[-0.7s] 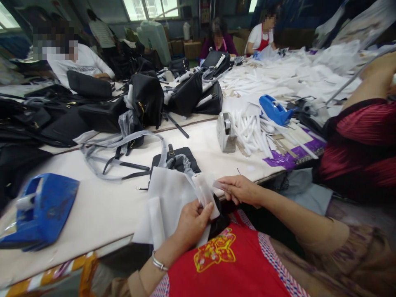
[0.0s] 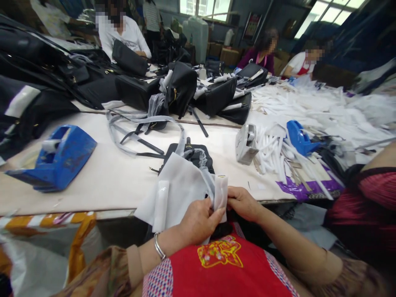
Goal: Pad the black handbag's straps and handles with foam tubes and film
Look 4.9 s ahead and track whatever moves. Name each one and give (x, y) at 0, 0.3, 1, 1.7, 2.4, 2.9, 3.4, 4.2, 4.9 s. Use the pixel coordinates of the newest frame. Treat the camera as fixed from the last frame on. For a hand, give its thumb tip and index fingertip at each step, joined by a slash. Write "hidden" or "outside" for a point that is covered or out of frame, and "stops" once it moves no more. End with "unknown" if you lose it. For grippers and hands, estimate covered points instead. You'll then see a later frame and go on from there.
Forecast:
white foam tube: (220, 196) (219, 197) (220, 196) (219, 197) (216, 197) (215, 197) (214, 197) (215, 209) (216, 209)
flat metal threading strip: hidden hidden (235, 224) (234, 216) (233, 210) hidden hidden hidden hidden
left hand: (223, 209)/(217, 217) (220, 209)/(215, 215) (222, 210)/(221, 207) (222, 211)/(217, 211) (220, 205)/(215, 217) unknown
right hand: (223, 202)/(217, 205) (224, 209)/(214, 203) (218, 205)/(209, 197) (224, 200)/(214, 201) (236, 213)/(232, 214) unknown

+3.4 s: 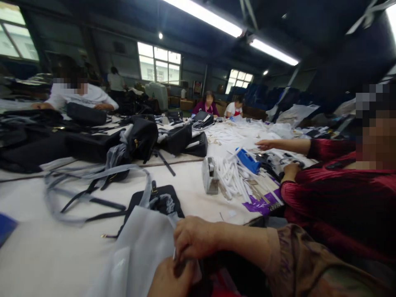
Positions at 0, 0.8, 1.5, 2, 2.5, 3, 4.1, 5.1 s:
white foam tube: (186, 247) (191, 262) (193, 262) (196, 261) (191, 259) (191, 255) (190, 250) (190, 250)

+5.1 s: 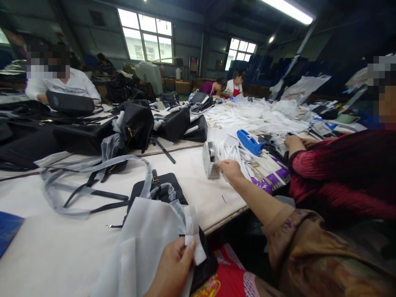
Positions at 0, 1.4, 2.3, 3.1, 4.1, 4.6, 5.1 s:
black handbag: (161, 223) (161, 223) (161, 223) (166, 242) (163, 232) (161, 227) (162, 246)
white foam sheet: (148, 243) (148, 243) (148, 243) (148, 243) (160, 241) (152, 235) (162, 248)
white foam tube: (194, 234) (196, 231) (192, 231) (199, 231) (194, 221) (188, 218) (191, 228)
left hand: (196, 240)/(197, 254) (193, 245)/(194, 257) (194, 245)/(197, 250) (115, 247)/(110, 243) (199, 289)/(199, 268) (198, 256)/(195, 252) (118, 244)/(110, 231)
right hand: (217, 162)/(217, 165) (193, 240)/(203, 248) (199, 237)/(194, 236) (199, 224)/(199, 227) (194, 221)/(193, 219) (184, 203)/(184, 207) (192, 214)/(197, 221)

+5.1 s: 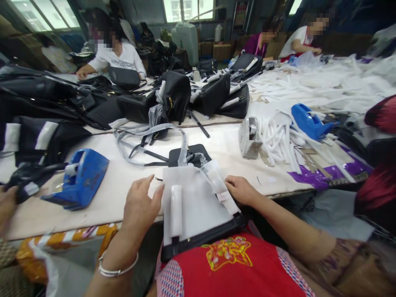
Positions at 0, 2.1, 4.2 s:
black strap in translucent film: (148, 144) (157, 148) (183, 169)
left hand: (165, 187)/(159, 177) (123, 136)/(142, 138) unknown
right hand: (224, 183)/(227, 189) (152, 164)/(162, 164) (192, 212)/(196, 222)

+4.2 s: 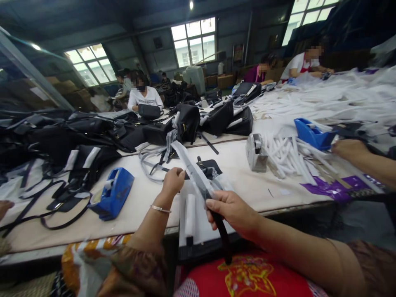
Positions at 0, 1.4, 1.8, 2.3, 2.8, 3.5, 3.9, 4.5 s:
black strap in translucent film: (197, 177) (182, 190) (186, 187) (190, 185) (195, 185) (187, 185) stops
right hand: (205, 206)/(209, 217) (203, 207)/(196, 203) (201, 202)/(201, 199) (200, 201)/(202, 204) (201, 195)/(204, 202) (201, 203)/(204, 212) (200, 211)/(202, 214) (194, 202)/(200, 208)

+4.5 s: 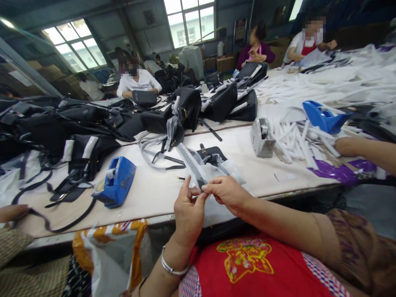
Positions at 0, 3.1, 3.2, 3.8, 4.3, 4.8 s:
black strap in translucent film: (194, 170) (184, 171) (190, 171) (191, 172) (195, 173) (195, 174)
left hand: (206, 192)/(189, 177) (197, 194)/(200, 196) (198, 196)/(201, 200) (193, 189)/(190, 196) (201, 195)/(201, 201) (200, 187)/(199, 193)
right hand: (202, 187)/(209, 194) (194, 194)/(204, 198) (193, 192)/(205, 195) (202, 198)/(203, 202) (198, 186)/(208, 191) (199, 184)/(206, 191)

